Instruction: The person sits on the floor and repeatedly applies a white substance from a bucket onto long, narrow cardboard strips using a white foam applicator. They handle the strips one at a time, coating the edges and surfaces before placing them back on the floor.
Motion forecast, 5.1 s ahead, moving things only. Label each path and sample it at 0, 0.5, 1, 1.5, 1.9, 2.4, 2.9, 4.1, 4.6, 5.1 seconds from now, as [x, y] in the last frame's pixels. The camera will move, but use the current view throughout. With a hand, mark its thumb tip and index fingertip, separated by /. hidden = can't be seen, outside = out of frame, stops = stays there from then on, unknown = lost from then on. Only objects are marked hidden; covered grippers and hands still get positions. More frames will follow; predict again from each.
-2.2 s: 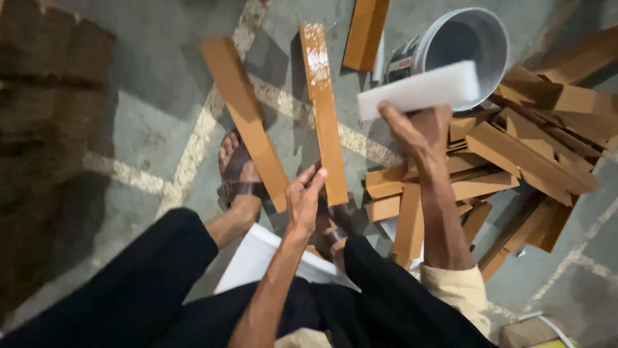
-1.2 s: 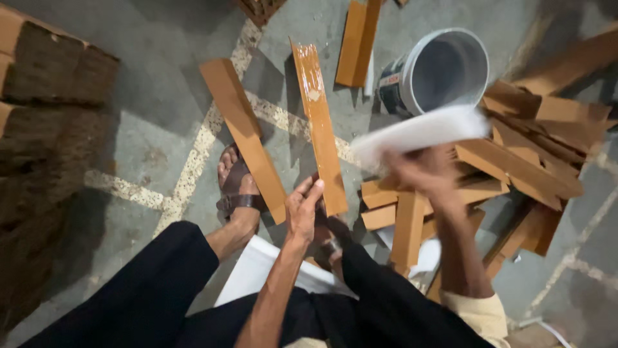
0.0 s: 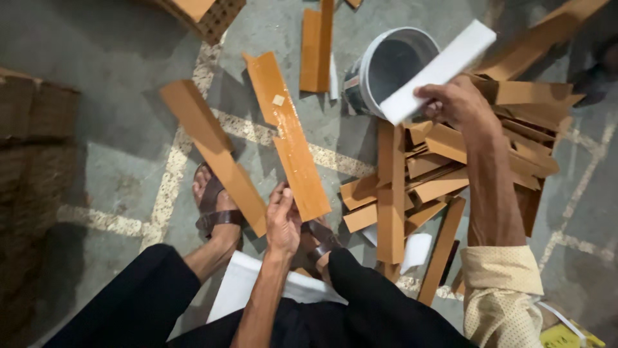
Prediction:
white foam applicator strip: [439, 72] [360, 161] [344, 188] [313, 172] [330, 193] [372, 177] [393, 154] [323, 216] [367, 196] [329, 233]
notched cardboard angle strip: [288, 137] [286, 136] [281, 130] [283, 132] [285, 131] [288, 130] [257, 122] [269, 173] [271, 174] [281, 169]
left hand: [286, 191]/[290, 180] [287, 192]/[290, 182] [280, 189]/[282, 181] [281, 189]/[284, 181] [284, 190]/[284, 182] [267, 189]/[276, 175] [271, 200]/[218, 173] [270, 200]/[237, 172] [270, 201]/[233, 173] [279, 204]/[245, 176]
right hand: [423, 90]/[423, 92] [334, 183]/[340, 168] [328, 212]/[327, 201] [312, 178]/[292, 175] [321, 209]/[310, 198] [342, 201]/[343, 185] [363, 166]/[361, 166] [286, 206]/[281, 178] [322, 182]/[325, 169] [293, 218]/[290, 185]

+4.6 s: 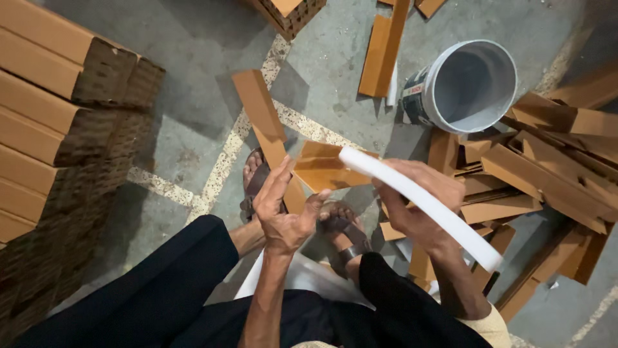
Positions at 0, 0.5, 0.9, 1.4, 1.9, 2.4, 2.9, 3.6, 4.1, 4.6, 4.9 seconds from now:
white foam applicator strip: [425, 200] [383, 228] [412, 208] [398, 209] [406, 214] [431, 222] [405, 198] [410, 173] [436, 161] [412, 143] [431, 144]
notched cardboard angle strip: [330, 166] [340, 163] [336, 172] [334, 174] [333, 177] [337, 174] [337, 168] [349, 133] [378, 97] [351, 78] [349, 88]
left hand: [325, 191]/[295, 160] [333, 197]/[306, 164] [334, 198]/[307, 162] [335, 200]/[309, 165] [331, 200]/[307, 165] [324, 199]/[305, 163] [319, 190]/[309, 165] [343, 148]/[340, 140] [354, 125]/[355, 107] [361, 161]/[349, 128] [368, 170]/[357, 139]
right hand: [380, 180]/[385, 168] [350, 209]/[352, 176] [374, 188]/[388, 156] [367, 186]/[372, 167] [360, 190]/[364, 169] [380, 194]/[385, 177] [380, 185]/[381, 170] [373, 158]/[374, 144] [389, 137]/[399, 124] [374, 135]/[383, 131] [394, 139]/[402, 129]

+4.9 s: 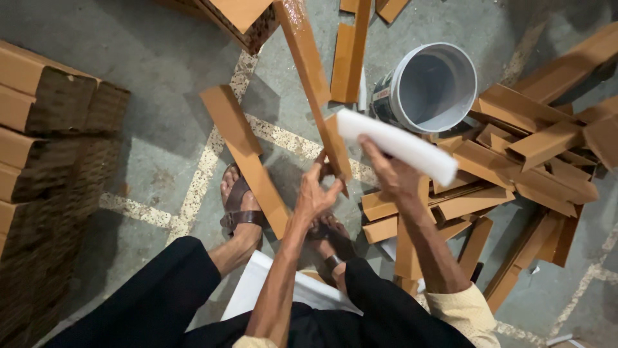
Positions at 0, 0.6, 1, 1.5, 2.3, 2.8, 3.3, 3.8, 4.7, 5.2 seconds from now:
white foam applicator strip: [397, 145] [317, 83] [288, 67] [291, 72] [312, 80] [325, 80] [310, 118] [312, 110] [318, 95] [368, 115]
notched cardboard angle strip: [315, 97] [304, 153] [303, 150] [299, 153] [300, 152] [299, 152] [299, 153] [301, 151] [288, 148] [296, 144]
left hand: [341, 174]/[328, 145] [296, 202]/[309, 203] [299, 209]/[308, 208] [294, 212]/[302, 208] [299, 209]/[303, 206] [301, 210]/[303, 207] [299, 210]/[302, 207] [299, 209]/[303, 205] [277, 210]/[286, 204] [289, 205]/[299, 202]
right hand: [361, 143]/[368, 132] [311, 95]/[309, 84] [301, 80]/[295, 70] [300, 93]/[297, 88] [316, 95]/[305, 90] [318, 99]/[313, 91] [317, 136]/[302, 129] [314, 122]/[301, 117] [326, 111]/[317, 103] [346, 143]/[344, 135]

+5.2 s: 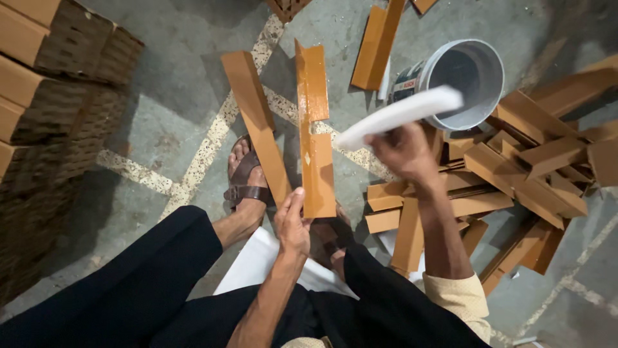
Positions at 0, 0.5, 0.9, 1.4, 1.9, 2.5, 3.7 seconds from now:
white foam applicator strip: [399, 115] [334, 134] [359, 119] [352, 123] [344, 134] [350, 201] [352, 127]
left hand: [297, 192]/[306, 190] [311, 191]/[311, 188] [310, 191]/[311, 189] [313, 192]/[312, 189] [313, 193]/[315, 189] [310, 187]/[312, 185] [310, 185]/[311, 183]
right hand: [370, 140]/[369, 131] [338, 138]/[331, 126] [353, 127]/[349, 120] [349, 125]/[345, 117] [348, 151]/[335, 146] [339, 213]/[334, 202] [349, 136]/[341, 129]

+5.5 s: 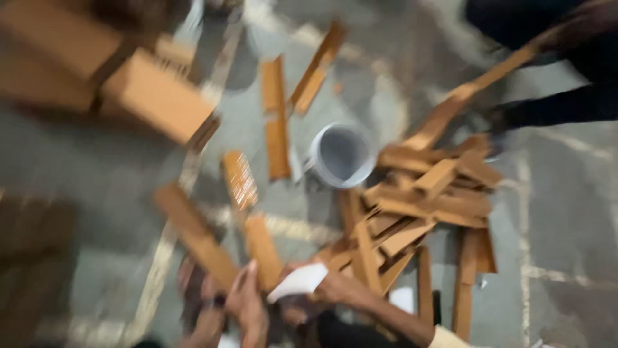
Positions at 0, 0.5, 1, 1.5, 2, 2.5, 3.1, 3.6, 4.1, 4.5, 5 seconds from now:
white foam applicator strip: [298, 281] [295, 272] [291, 264] [269, 196] [256, 204] [290, 281] [303, 291] [306, 288] [348, 240] [366, 230] [387, 233]
notched cardboard angle strip: [249, 215] [255, 215] [261, 215] [237, 208] [235, 201] [235, 204] [238, 205] [240, 203] [253, 195] [272, 107] [266, 82]
right hand: [297, 295]/[281, 280] [302, 261]/[293, 248] [302, 269]/[293, 254] [269, 205]/[263, 201] [261, 218]/[252, 216] [283, 283]/[271, 272] [281, 295]/[276, 277] [285, 289]/[277, 273] [324, 243]/[320, 236] [346, 229]/[343, 222] [371, 232]/[371, 225]

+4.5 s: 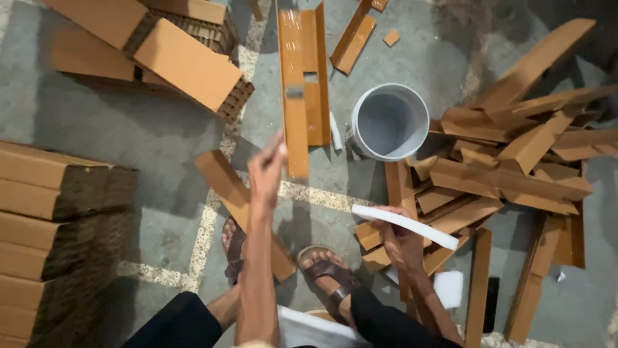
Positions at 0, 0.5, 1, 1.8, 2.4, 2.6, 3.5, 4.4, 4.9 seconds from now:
white foam applicator strip: [406, 223] [431, 227] outside [526, 234] [518, 179] [517, 179] [582, 153] [406, 114] [402, 111]
notched cardboard angle strip: [294, 92] [292, 61] stops
notched cardboard angle strip: hidden hidden hidden [473, 265] [450, 201] [445, 187] [471, 183] [252, 176] [294, 159]
left hand: [281, 148]/[278, 135] [303, 164]/[298, 154] [438, 190]/[452, 177] [495, 231]/[498, 223] [483, 220]/[469, 212] [475, 200]/[454, 189] [412, 216]/[381, 199] [291, 234]/[287, 184] [308, 225]/[315, 201]
right hand: [382, 220]/[380, 213] [412, 224]/[412, 216] [526, 332]/[525, 333] [502, 214]/[520, 205] [485, 158]/[476, 160] [495, 154]/[494, 152] [544, 132]/[531, 131] [403, 118]/[407, 112] [397, 125]/[399, 127]

